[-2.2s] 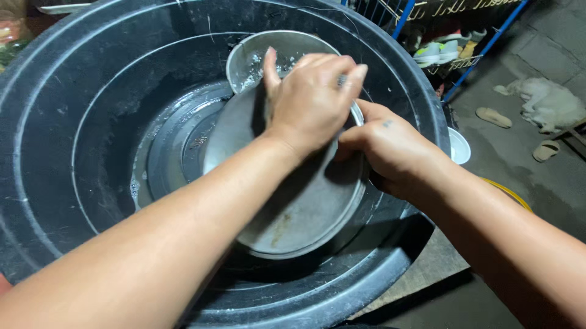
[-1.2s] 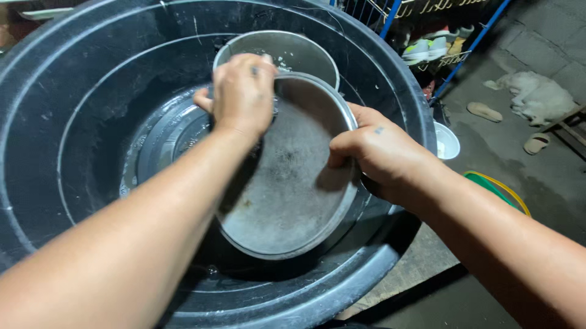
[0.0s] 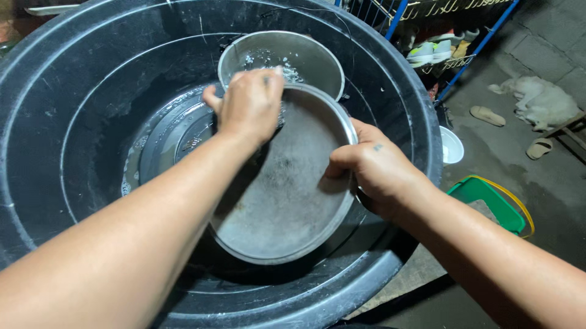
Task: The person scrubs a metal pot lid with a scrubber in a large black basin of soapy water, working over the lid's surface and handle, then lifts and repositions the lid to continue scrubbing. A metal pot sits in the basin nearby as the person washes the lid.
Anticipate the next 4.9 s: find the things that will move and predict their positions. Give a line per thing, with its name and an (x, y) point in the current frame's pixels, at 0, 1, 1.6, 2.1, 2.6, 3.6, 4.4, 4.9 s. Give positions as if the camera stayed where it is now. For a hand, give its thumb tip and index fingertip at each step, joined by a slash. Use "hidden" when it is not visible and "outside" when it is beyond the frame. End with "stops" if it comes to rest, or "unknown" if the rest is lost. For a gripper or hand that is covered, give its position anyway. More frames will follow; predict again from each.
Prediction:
round metal pot lid: (279, 175) (272, 171) (274, 169) (266, 172) (261, 173) (279, 198) (262, 201) (262, 201)
steel wool scrubber: (275, 119) hidden hidden hidden (266, 92) (265, 159) (262, 170) (246, 173)
left hand: (285, 70)/(286, 83) (308, 79)/(296, 79) (344, 130)/(337, 121) (328, 124)/(323, 111) (294, 93)/(285, 86) (275, 149)/(268, 143) (268, 175)/(266, 158) (262, 178)/(245, 156)
right hand: (334, 166)/(314, 134) (332, 164)/(316, 139) (331, 162)/(318, 145) (328, 165)/(314, 139) (324, 168)/(311, 144) (315, 175)/(305, 160) (420, 95)/(408, 98) (463, 164)/(461, 171)

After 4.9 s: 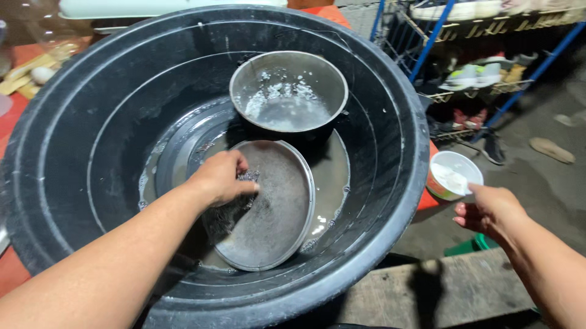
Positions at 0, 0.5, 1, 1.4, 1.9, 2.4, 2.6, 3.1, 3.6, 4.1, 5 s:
round metal pot lid: (259, 205) (259, 205) (259, 205) (259, 205) (259, 205) (259, 205) (259, 205) (259, 205) (220, 214) (240, 154) (326, 72)
steel wool scrubber: (240, 186) (212, 187) (240, 163) (258, 189) (205, 152) (211, 174) (218, 188) (217, 200) (202, 186) (158, 160) (249, 163)
small tub of dishwashing paste: (453, 176) (455, 65) (265, 180) (262, 180) (331, 151) (485, 129) (439, 173) (410, 187) stops
metal pot with rice residue: (288, 94) (288, 94) (288, 94) (288, 94) (288, 94) (288, 94) (288, 94) (288, 94) (288, 94) (288, 94) (251, 100)
left hand: (254, 191)/(242, 169) (223, 180)/(221, 164) (236, 167)/(242, 149) (243, 201)/(260, 194) (215, 119)/(230, 128) (221, 155)/(229, 165) (225, 169)/(230, 174) (224, 180)/(230, 183) (211, 163)/(215, 167) (141, 136)/(159, 134) (252, 157)/(241, 147)
right hand: (470, 187)/(468, 195) (483, 83)/(473, 82) (287, 157)/(292, 159) (280, 154)/(280, 148) (362, 128)/(364, 112) (510, 131)/(508, 127) (457, 177)/(457, 180) (410, 95)/(404, 98) (253, 179)/(252, 172) (278, 106)/(271, 102) (372, 37)/(367, 34)

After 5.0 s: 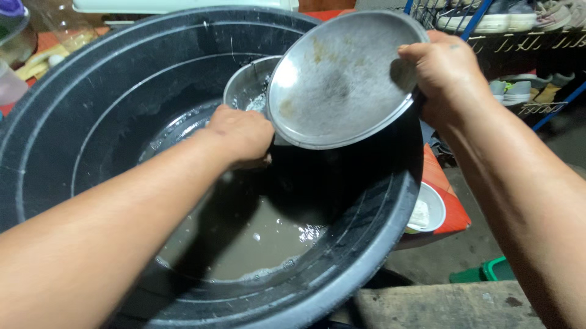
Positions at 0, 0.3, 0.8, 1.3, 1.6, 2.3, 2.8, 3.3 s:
round metal pot lid: (346, 80) (321, 92) (261, 153) (256, 163) (251, 160) (242, 163) (245, 164) (248, 159)
steel wool scrubber: (261, 163) (248, 175) (187, 147) (234, 121) (255, 129) (267, 132) (255, 122) (295, 133)
metal pot with rice residue: (270, 101) (257, 123) hidden hidden hidden hidden hidden hidden
left hand: (265, 157)/(256, 146) (246, 172)/(245, 166) (186, 142)/(195, 148) (262, 129)/(252, 116) (270, 141)/(265, 129) (272, 136)/(264, 129) (272, 127)/(264, 122) (286, 133)/(277, 128)
right hand: (402, 46)/(397, 42) (377, 64)/(370, 59) (312, 117)/(307, 110) (303, 126)/(298, 112) (307, 128)/(303, 109) (299, 129)/(295, 113) (303, 123)/(298, 116) (305, 122)/(300, 114)

